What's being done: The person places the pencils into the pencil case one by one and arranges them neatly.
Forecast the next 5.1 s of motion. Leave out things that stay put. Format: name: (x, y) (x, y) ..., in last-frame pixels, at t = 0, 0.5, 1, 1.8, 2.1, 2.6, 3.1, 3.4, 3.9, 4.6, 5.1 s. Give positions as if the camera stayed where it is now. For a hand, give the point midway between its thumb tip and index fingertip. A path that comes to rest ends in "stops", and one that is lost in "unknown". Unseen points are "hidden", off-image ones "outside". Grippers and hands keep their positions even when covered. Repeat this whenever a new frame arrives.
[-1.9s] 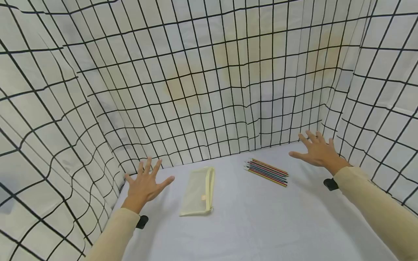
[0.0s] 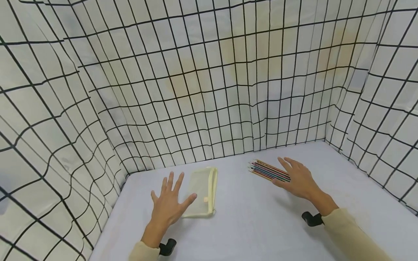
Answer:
yellow pencil: (268, 179) (268, 179) (268, 179) (268, 179) (267, 182) (267, 184) (265, 186) (262, 187) (256, 187) (246, 190) (238, 192)
left hand: (182, 183) (186, 178) (194, 185) (199, 190) stops
right hand: (268, 168) (252, 164) (253, 167) (258, 177) (256, 179) (256, 182) (253, 179) (250, 178) (245, 179) (236, 180) (229, 181)

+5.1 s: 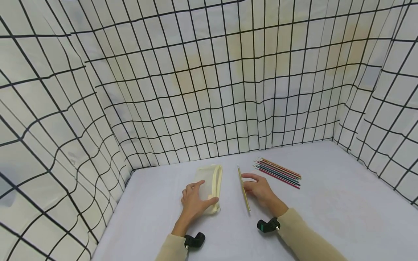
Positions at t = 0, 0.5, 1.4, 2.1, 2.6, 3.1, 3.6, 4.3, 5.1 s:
yellow pencil: (244, 191) (236, 193) (227, 189) (222, 190) (219, 191) (216, 190) hidden hidden hidden
right hand: (234, 180) (227, 183) (218, 180) (213, 179) (211, 179) (211, 180) (218, 178) (236, 174) (258, 168)

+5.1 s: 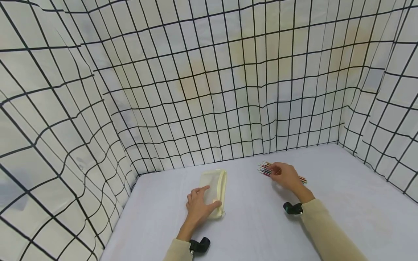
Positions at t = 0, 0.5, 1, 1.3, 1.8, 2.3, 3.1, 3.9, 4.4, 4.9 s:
red pencil: (283, 183) (283, 183) (283, 183) (283, 183) (281, 183) (279, 182) (273, 178) (262, 183) (253, 187) (246, 192)
right hand: (262, 172) (268, 174) (269, 177) (269, 179) (268, 180) (267, 179) (261, 169) (252, 173) (244, 179) (238, 183)

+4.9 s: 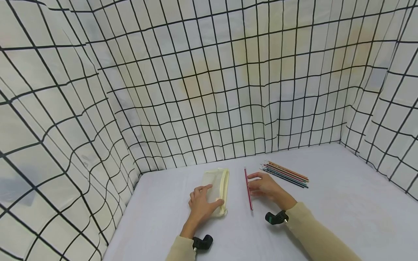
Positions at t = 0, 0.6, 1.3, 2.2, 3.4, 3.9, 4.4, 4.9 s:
red pencil: (249, 190) (239, 191) (230, 191) (223, 192) hidden hidden hidden hidden
right hand: (240, 181) (230, 183) (220, 183) (217, 181) (243, 173) (253, 170) (265, 165) (269, 168)

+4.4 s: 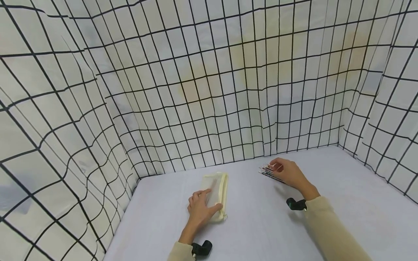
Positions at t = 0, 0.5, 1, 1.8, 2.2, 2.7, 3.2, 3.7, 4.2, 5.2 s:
black pencil: (282, 182) (282, 182) (282, 182) (282, 182) (282, 182) (282, 185) (276, 179) (274, 177) (265, 177) (250, 185)
right hand: (263, 168) (267, 171) (269, 175) (270, 179) (271, 180) (271, 182) (265, 176) (262, 171) (253, 171) (241, 178)

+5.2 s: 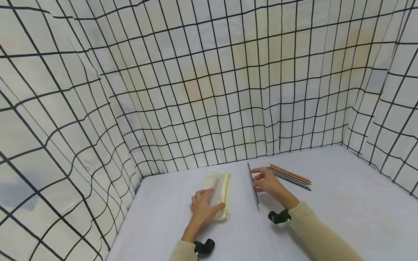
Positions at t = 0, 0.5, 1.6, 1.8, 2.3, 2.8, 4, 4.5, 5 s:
black pencil: (253, 184) (247, 189) (232, 195) (231, 195) (227, 196) (224, 196) hidden hidden hidden
right hand: (244, 177) (238, 183) (224, 189) (222, 187) (218, 188) (216, 189) (247, 168) (265, 165) (272, 169)

